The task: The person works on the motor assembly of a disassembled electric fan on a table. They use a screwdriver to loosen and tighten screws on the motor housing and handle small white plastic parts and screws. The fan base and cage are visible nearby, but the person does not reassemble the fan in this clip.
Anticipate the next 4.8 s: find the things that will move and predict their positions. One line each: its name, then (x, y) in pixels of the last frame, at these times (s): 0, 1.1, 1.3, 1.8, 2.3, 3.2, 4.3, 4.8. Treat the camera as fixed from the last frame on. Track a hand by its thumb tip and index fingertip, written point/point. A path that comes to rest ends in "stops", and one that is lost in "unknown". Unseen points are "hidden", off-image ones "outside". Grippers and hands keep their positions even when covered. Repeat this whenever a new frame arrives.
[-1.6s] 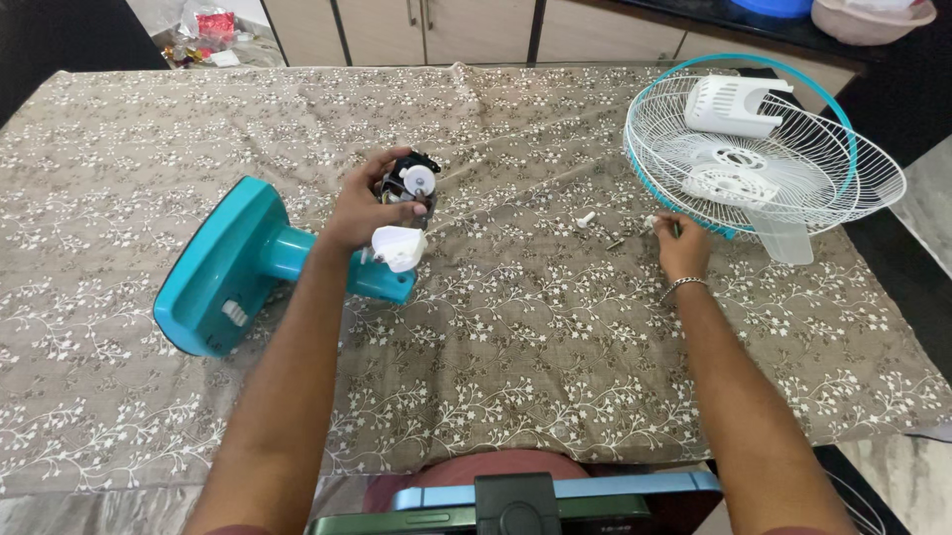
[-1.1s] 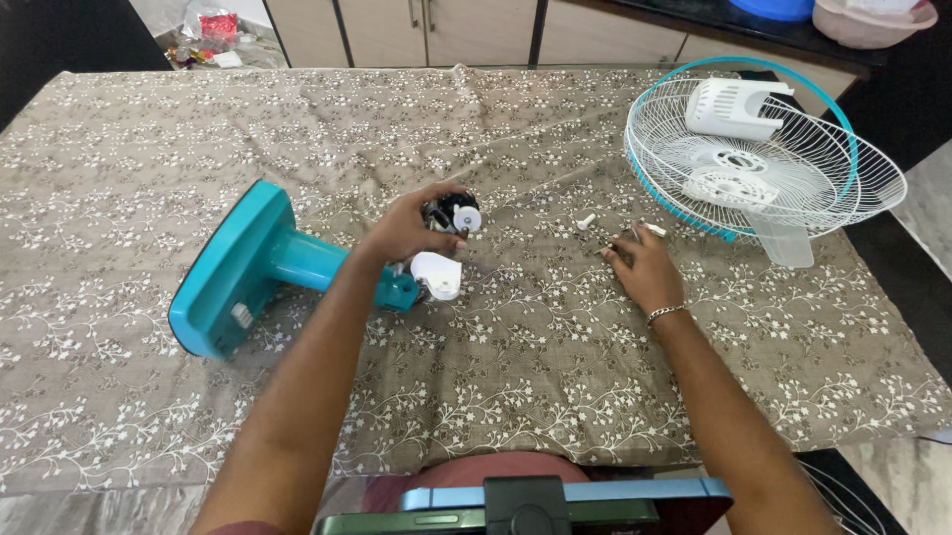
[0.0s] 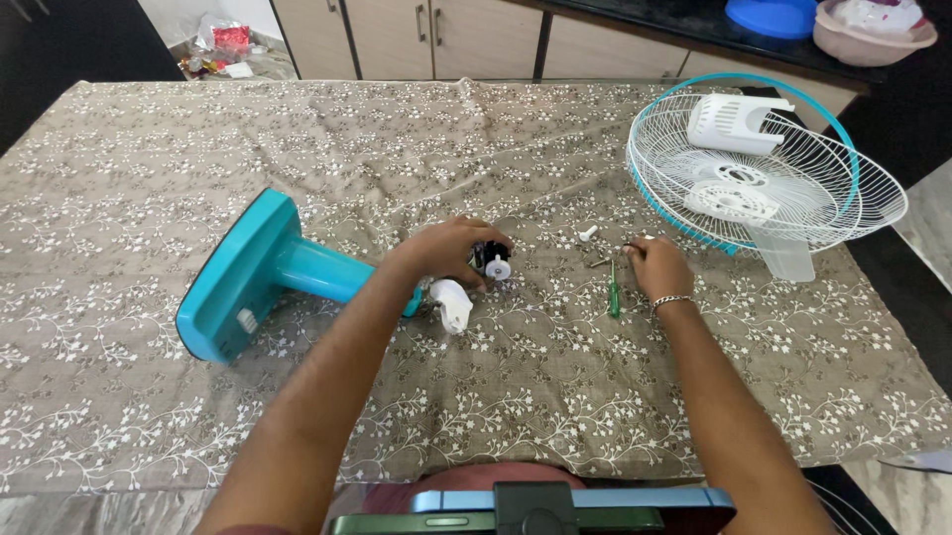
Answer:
black and silver fan motor assembly: (489, 257) (473, 261) (468, 259) (474, 261) (474, 260) (464, 254) (473, 259) (472, 255)
teal fan base with stand: (263, 272) (244, 269) stops
green-handled screwdriver: (613, 293) (613, 293) (613, 293) (613, 293) (613, 293) (613, 293) (613, 282) (607, 263)
small metal screw: hidden hidden hidden (599, 237) (485, 254) hidden hidden hidden
left hand: (478, 295)/(512, 245) (456, 275)/(490, 246) (450, 272)/(484, 248) (461, 270)/(486, 244) (464, 268)/(483, 243) stops
right hand: (623, 246)/(629, 242) (623, 257)/(633, 250) (621, 256)/(638, 250) (591, 235)/(595, 241) (491, 263)/(486, 256) (475, 275)/(477, 263) (587, 289)/(619, 284) (589, 257)/(587, 251)

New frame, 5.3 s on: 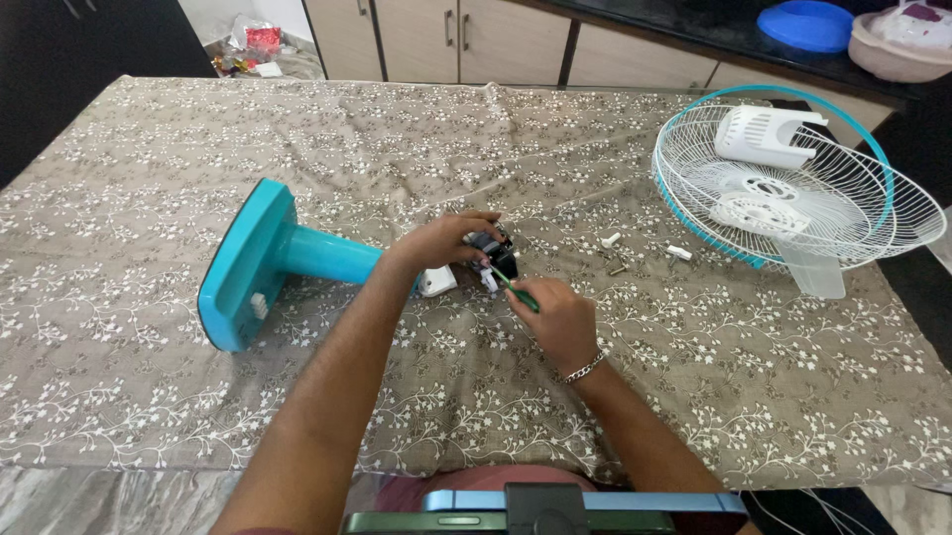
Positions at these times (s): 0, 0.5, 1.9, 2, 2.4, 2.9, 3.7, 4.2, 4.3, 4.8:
green-handled screwdriver: (519, 293) (523, 285) (517, 277) stops
right hand: (506, 296)/(517, 287) (513, 289)/(523, 285) (524, 291)/(531, 288) (520, 287)/(526, 284) (516, 281)/(529, 283) stops

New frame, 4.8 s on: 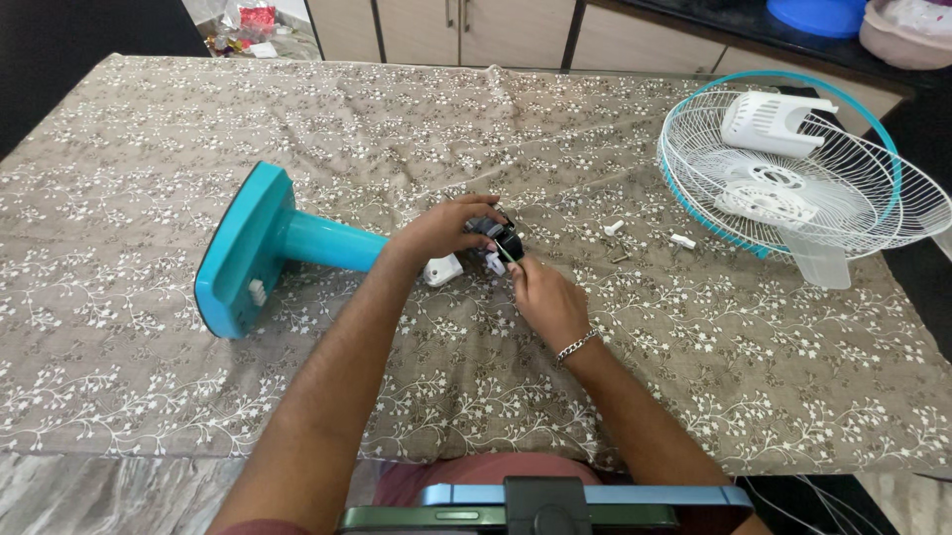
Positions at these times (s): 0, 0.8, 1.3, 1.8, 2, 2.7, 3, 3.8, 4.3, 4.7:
right hand: (516, 268)/(526, 276) (515, 267)/(527, 266) (520, 265)/(529, 268) (520, 258)/(526, 267) (522, 271)/(532, 261) (518, 258)/(527, 263) (520, 263)/(530, 256) (522, 273)/(524, 272) (521, 264)/(514, 279) (529, 266)/(534, 282)

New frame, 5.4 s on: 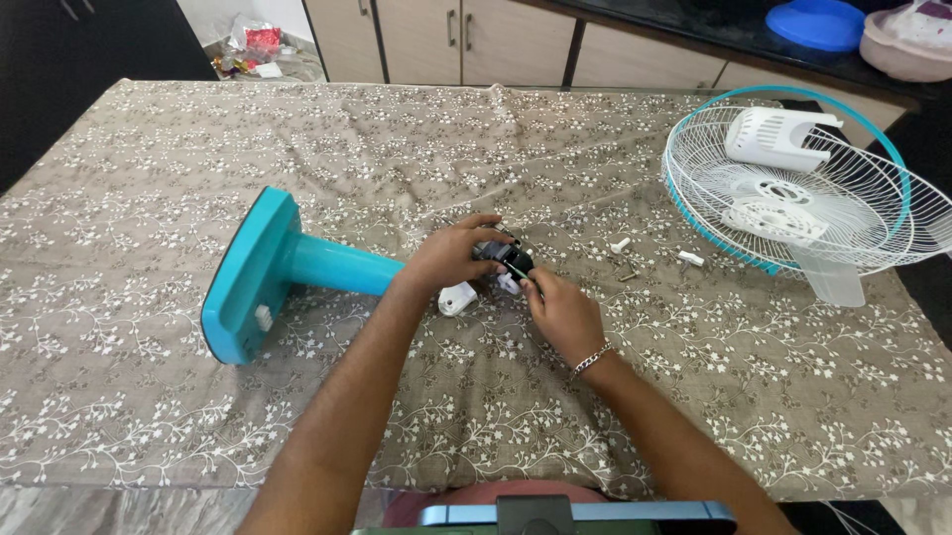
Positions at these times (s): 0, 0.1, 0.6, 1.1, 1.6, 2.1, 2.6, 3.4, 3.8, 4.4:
right hand: (527, 284)/(533, 282) (527, 282)/(532, 286) (530, 286)/(533, 277) (525, 283)/(531, 284) (529, 287)/(530, 290) (521, 274)/(519, 287) (523, 280)/(526, 279) (522, 278)/(529, 274) (521, 276)/(517, 294) (523, 283)/(529, 277)

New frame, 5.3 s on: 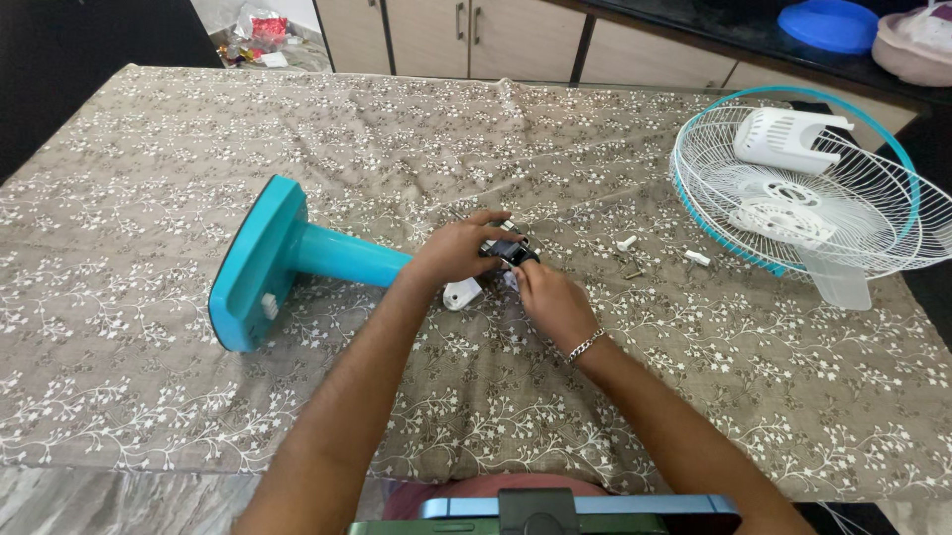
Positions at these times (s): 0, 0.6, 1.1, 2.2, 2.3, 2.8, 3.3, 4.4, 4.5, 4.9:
green-handled screwdriver: (518, 270) (544, 287) (541, 287) (538, 284) (537, 283) (537, 284) (527, 281) (569, 251) (566, 237) (549, 230)
left hand: (496, 267)/(519, 239) (503, 274)/(518, 242) (504, 273)/(517, 241) (504, 272)/(517, 240) (502, 272)/(515, 240) (505, 275)/(517, 244) (503, 273)/(518, 243) (509, 250)/(520, 224) (505, 245)/(520, 217) (507, 254)/(528, 234)
right hand: (518, 273)/(526, 281) (537, 288)/(537, 286) (532, 287)/(537, 278) (533, 286)/(536, 282) (534, 285)/(538, 283) (531, 285)/(532, 294) (532, 281)/(526, 295) (557, 252)/(549, 247) (560, 239)/(546, 244) (541, 233)/(532, 241)

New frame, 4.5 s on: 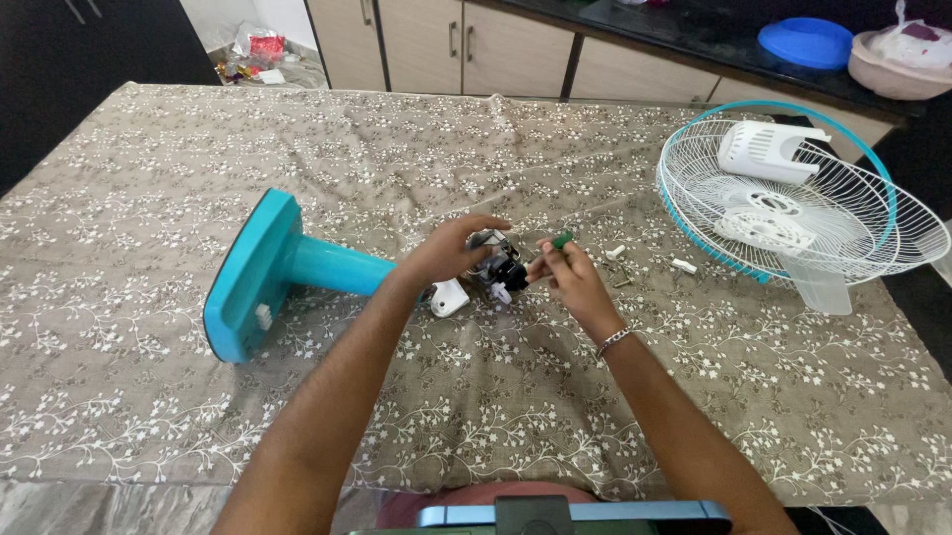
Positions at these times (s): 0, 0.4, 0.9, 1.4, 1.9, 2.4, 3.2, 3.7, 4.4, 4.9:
green-handled screwdriver: (555, 245) (538, 238) (513, 257) (522, 246) (573, 214) (536, 252) (531, 251) (578, 259) (545, 286) (526, 297)
left hand: (495, 253)/(510, 225) (498, 261)/(518, 242) (501, 267)/(514, 246) (504, 267)/(512, 239) (501, 265)/(519, 241) (493, 251)/(503, 221) (499, 253)/(507, 231) (482, 288)/(482, 256) (477, 301)/(478, 294) (493, 304)/(486, 296)
right hand: (549, 247)/(536, 252) (530, 241)/(522, 249) (505, 267)/(514, 253) (512, 255)/(521, 248) (559, 220)/(554, 225) (522, 260)/(522, 254) (531, 260)/(533, 243) (562, 257)/(564, 274) (520, 302)/(533, 287) (516, 305)/(528, 292)

